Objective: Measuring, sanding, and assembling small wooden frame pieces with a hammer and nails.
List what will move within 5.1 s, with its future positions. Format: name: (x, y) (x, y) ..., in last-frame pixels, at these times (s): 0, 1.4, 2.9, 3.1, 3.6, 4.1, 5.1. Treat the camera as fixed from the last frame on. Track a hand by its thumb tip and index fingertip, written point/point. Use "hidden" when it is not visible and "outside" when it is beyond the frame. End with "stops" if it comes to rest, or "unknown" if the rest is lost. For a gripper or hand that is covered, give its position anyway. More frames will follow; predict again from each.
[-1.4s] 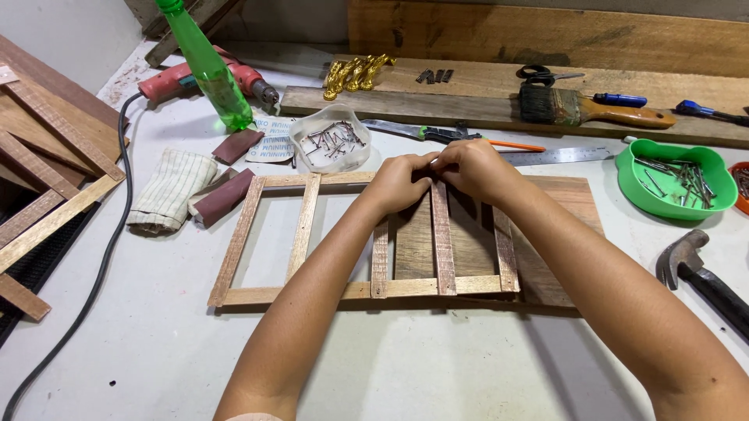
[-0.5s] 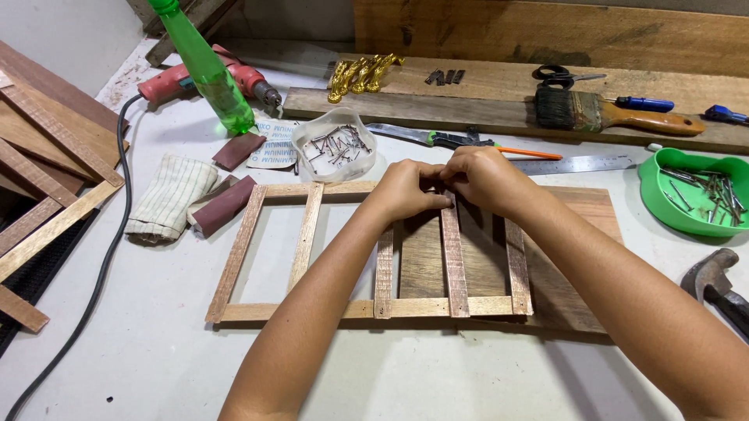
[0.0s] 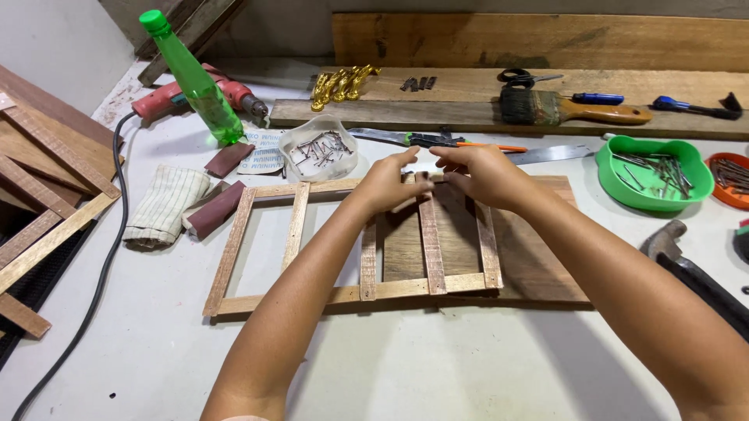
left hand: (428, 196)/(420, 149) (418, 173)/(423, 161) (418, 170)/(417, 166) (418, 170)/(417, 165) (418, 171)/(417, 166) (418, 171)/(417, 167) (548, 189)/(549, 179)
right hand: (447, 177)/(430, 151) (440, 166)/(440, 163) (426, 168)/(427, 162) (425, 171)/(425, 162) (426, 166)/(427, 160) (426, 166)/(427, 161) (575, 193)/(572, 181)

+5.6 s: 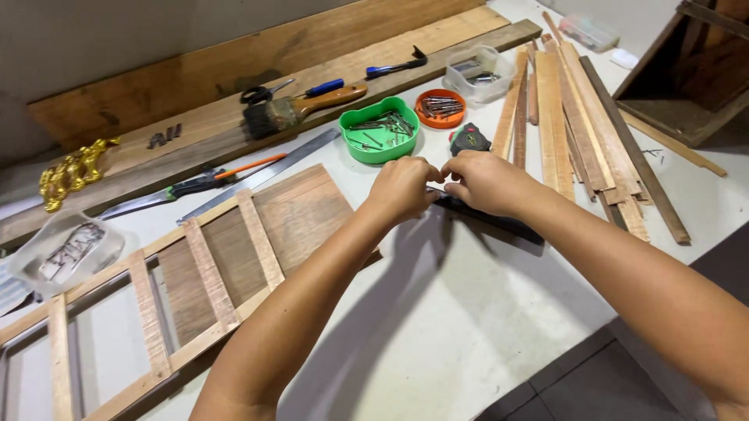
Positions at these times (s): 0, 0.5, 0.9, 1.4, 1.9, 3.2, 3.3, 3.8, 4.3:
ladder-shaped wooden frame: (145, 313) (145, 313) (145, 313) (145, 313) (154, 321) (161, 318) (162, 317) (162, 317) (168, 314)
black-handled claw hammer: (477, 214) (468, 198) (434, 174) (262, 200) (226, 213) (215, 221) (221, 224) (218, 224) (213, 217)
left hand: (435, 195)/(441, 180) (434, 206)/(435, 193) (406, 176)/(406, 170) (163, 189)/(173, 175) (194, 229)/(194, 221) (205, 227)/(195, 228) (204, 227)/(196, 228) (207, 224)/(196, 229) (196, 237)/(194, 228)
right hand: (448, 187)/(446, 176) (447, 208)/(453, 190) (415, 182)/(424, 157) (238, 210)/(244, 193) (208, 220)/(219, 207) (201, 222)/(201, 194) (209, 230)/(209, 205) (208, 228)/(208, 204) (200, 219)/(207, 197)

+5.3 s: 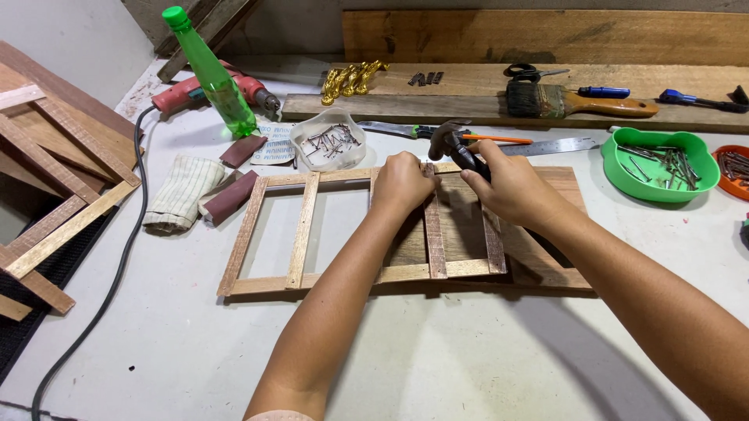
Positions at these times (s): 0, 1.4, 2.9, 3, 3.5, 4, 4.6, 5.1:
black-handled claw hammer: (489, 178) (470, 176) (478, 183) (476, 183) (470, 187) (470, 169) (474, 156) (476, 137)
left hand: (437, 180)/(421, 181) (443, 186)/(420, 183) (416, 173)/(415, 163) stops
right hand: (463, 176)/(474, 154) (457, 180)/(463, 155) (458, 174)/(465, 150) (455, 175)/(462, 148) (448, 176)/(458, 152) (448, 163)/(457, 128) (454, 159)/(459, 127) (464, 149)/(470, 113)

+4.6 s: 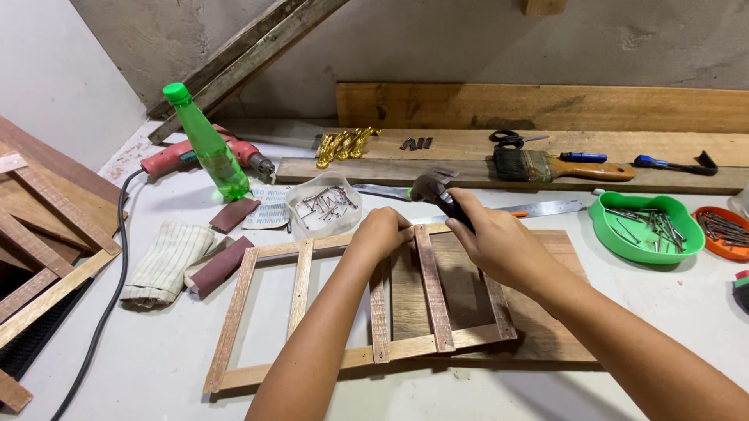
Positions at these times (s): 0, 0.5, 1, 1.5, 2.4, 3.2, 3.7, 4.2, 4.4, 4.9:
ladder-shaped wooden frame: (370, 297) (371, 295) (370, 294) (371, 294) (371, 294) (385, 300) (385, 300) (385, 300) (385, 300) (378, 307)
black-handled claw hammer: (474, 230) (480, 215) (471, 238) (472, 247) (468, 247) (614, 277) (700, 341) (707, 353) stops
left hand: (409, 237)/(408, 230) (409, 235)/(410, 225) (410, 235)/(409, 223) (412, 234)/(409, 223) (411, 236)/(411, 225) (591, 239)/(573, 219) (639, 300)/(645, 289) (597, 295)/(603, 289) (521, 286)/(525, 278) (446, 350)/(447, 314)
right hand: (449, 224)/(452, 193) (458, 215)/(461, 180) (452, 238)/(453, 209) (449, 241)/(449, 211) (447, 245)/(449, 216) (595, 276)/(602, 256) (669, 325)/(680, 315) (628, 316)/(634, 288) (553, 317)/(554, 289) (463, 356)/(450, 319)

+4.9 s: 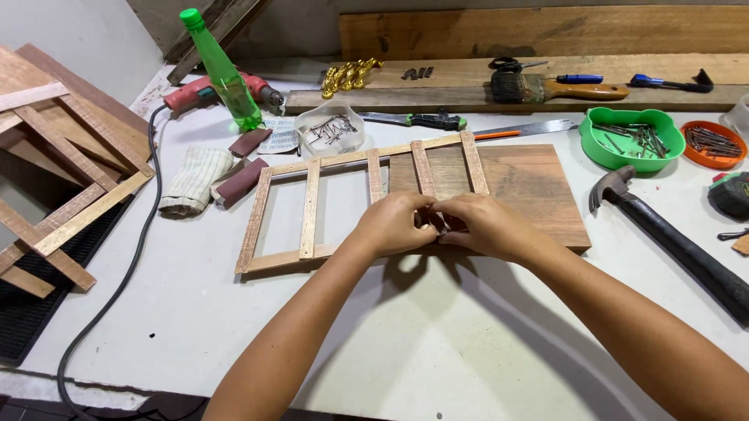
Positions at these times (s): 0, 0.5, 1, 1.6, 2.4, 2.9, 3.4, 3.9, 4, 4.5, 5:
ladder-shaped wooden frame: (372, 199) (375, 195) (373, 194) (361, 157) (422, 170) (419, 172) (419, 174) (420, 173) (420, 176) (426, 164) (462, 133)
left hand: (430, 231)/(433, 206) (439, 232)/(447, 206) (436, 231)/(445, 202) (425, 209)/(433, 183) (475, 211)/(492, 187) (473, 215)/(491, 194) (473, 224)/(489, 194) (479, 225)/(484, 195) (477, 226)/(485, 198) (471, 212)/(482, 191) (467, 201)/(474, 196)
right hand: (445, 238)/(435, 209) (449, 231)/(440, 211) (451, 229)/(441, 211) (434, 210)/(428, 191) (525, 179)/(530, 163) (524, 194)/(534, 167) (527, 193)/(532, 169) (488, 212)/(495, 183) (487, 213)/(492, 185) (497, 215)/(493, 195) (490, 209)/(497, 191)

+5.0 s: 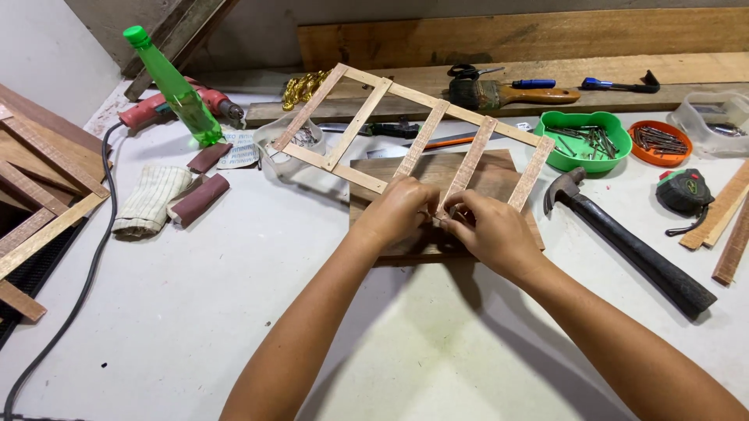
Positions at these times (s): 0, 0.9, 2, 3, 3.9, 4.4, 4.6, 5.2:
ladder-shaped wooden frame: (412, 150) (428, 145) (409, 166) (396, 164) (395, 166) (398, 164) (407, 165) (407, 165)
left hand: (423, 216)/(429, 211) (432, 202)/(436, 210) (356, 211)/(357, 212) (344, 199)/(347, 203) (342, 204)/(345, 202) (351, 205)/(348, 194) (413, 180)/(411, 174) (671, 153)/(667, 142)
right hand: (443, 223)/(450, 205) (435, 211)/(437, 198) (392, 211)/(383, 196) (361, 210)/(350, 193) (362, 211)/(353, 196) (370, 206)/(360, 190) (429, 189)/(420, 167) (693, 153)/(690, 139)

